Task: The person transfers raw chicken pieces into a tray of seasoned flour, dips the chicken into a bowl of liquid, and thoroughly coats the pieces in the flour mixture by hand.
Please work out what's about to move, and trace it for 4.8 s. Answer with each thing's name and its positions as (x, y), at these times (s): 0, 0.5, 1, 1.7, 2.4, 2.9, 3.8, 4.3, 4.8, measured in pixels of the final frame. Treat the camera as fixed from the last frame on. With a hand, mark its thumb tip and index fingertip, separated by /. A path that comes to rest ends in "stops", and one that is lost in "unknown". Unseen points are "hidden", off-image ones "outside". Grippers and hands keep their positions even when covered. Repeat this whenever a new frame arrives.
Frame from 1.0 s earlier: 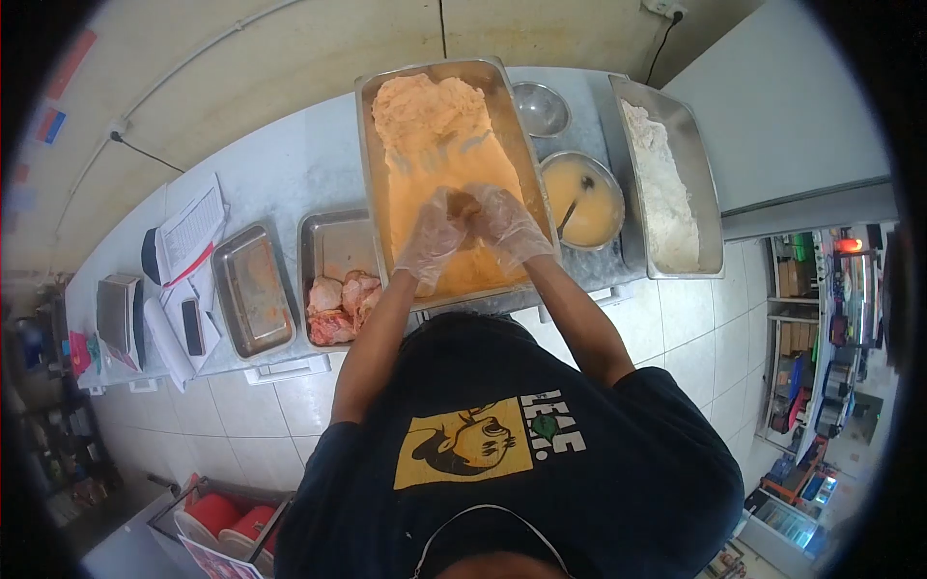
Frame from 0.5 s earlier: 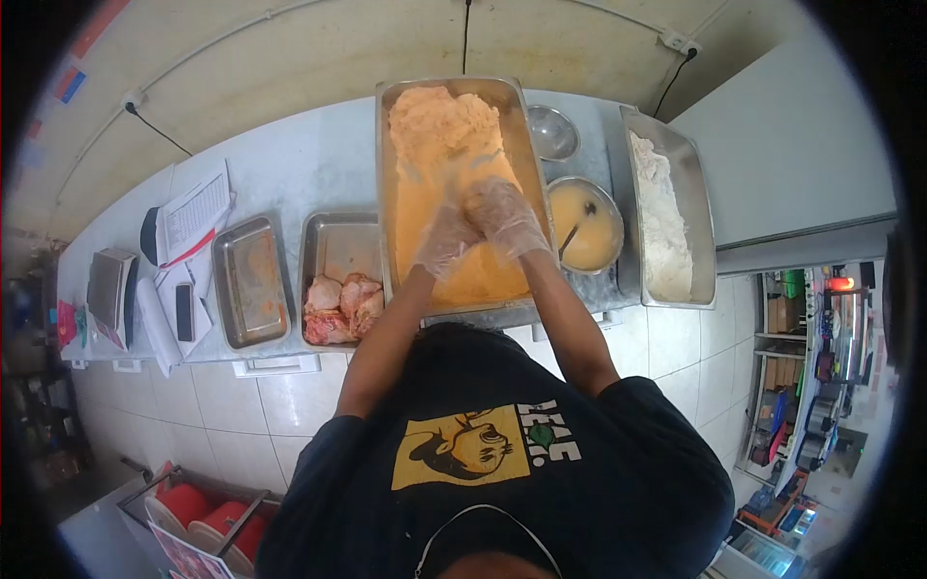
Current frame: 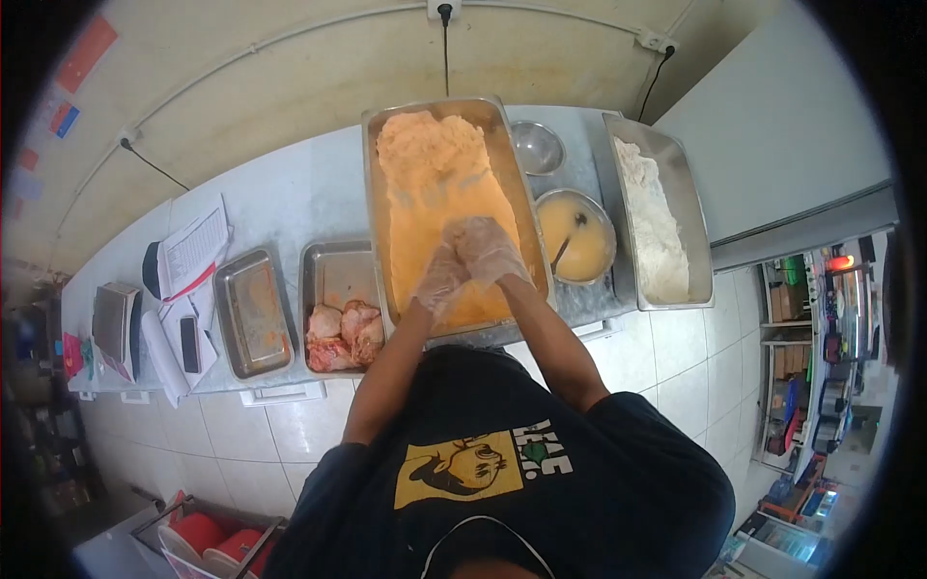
flour-coated chicken piece: (462, 239) (468, 198) (449, 111) (460, 125) stops
flour-coated chicken piece: hidden hidden hidden hidden (460, 287) (458, 279) (470, 263) (473, 250) (468, 246)
left hand: (479, 254)/(464, 229) (473, 253)/(421, 203) (459, 250)/(406, 206) (429, 299)/(423, 287) (459, 312)/(445, 281) (467, 291)/(453, 267) (459, 255)/(460, 252) (468, 226)/(471, 225) (442, 213)/(464, 225)
right hand: (461, 240)/(462, 239) (461, 200)/(462, 197) (471, 116)/(466, 107) (490, 291)/(497, 272) (475, 294)/(471, 277) (465, 296)/(469, 271) (486, 254)/(493, 238) (463, 248)/(470, 233) (465, 233)/(477, 228)

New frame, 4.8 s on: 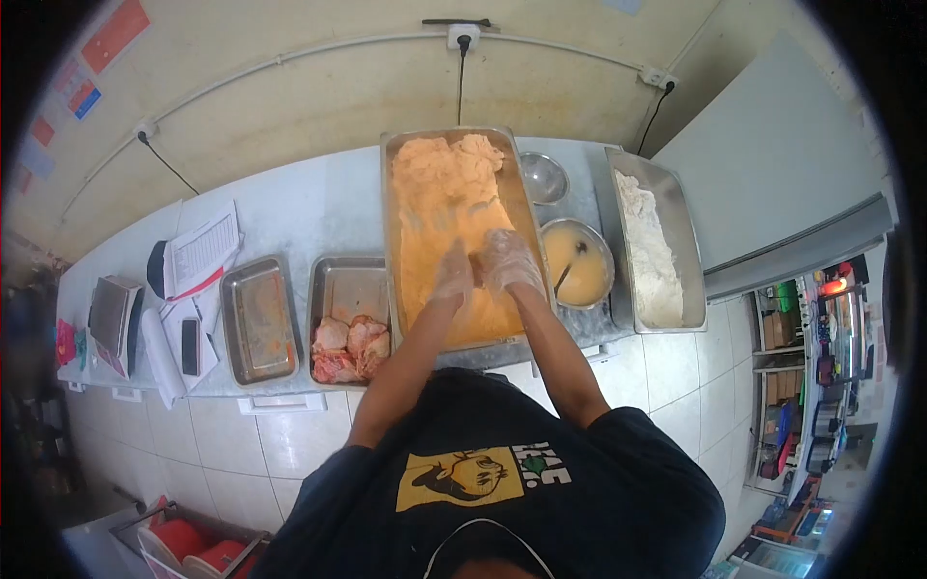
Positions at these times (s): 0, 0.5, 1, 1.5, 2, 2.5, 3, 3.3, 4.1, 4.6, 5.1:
flour-coated chicken piece: (479, 266) (481, 256) (481, 217) (473, 134) (484, 149) (484, 149) hidden hidden hidden hidden hidden
left hand: (455, 235)/(474, 248) (460, 227)/(478, 237) (455, 234)/(462, 232) (459, 257)/(452, 276) (452, 230)/(460, 231) (457, 221)/(478, 224) (459, 207)/(460, 220) (470, 207)/(490, 210) (452, 195)/(458, 218) (439, 186)/(445, 200) (402, 213)/(405, 225)
right hand: (478, 254)/(489, 250) (478, 251)/(492, 246) (487, 222)/(496, 219) (466, 130)/(466, 130) (467, 250)/(466, 237) (483, 238)/(476, 231) (481, 258)/(480, 249) (465, 222)/(467, 220) (504, 213)/(482, 234) (445, 227)/(441, 213) (520, 221)/(525, 227)

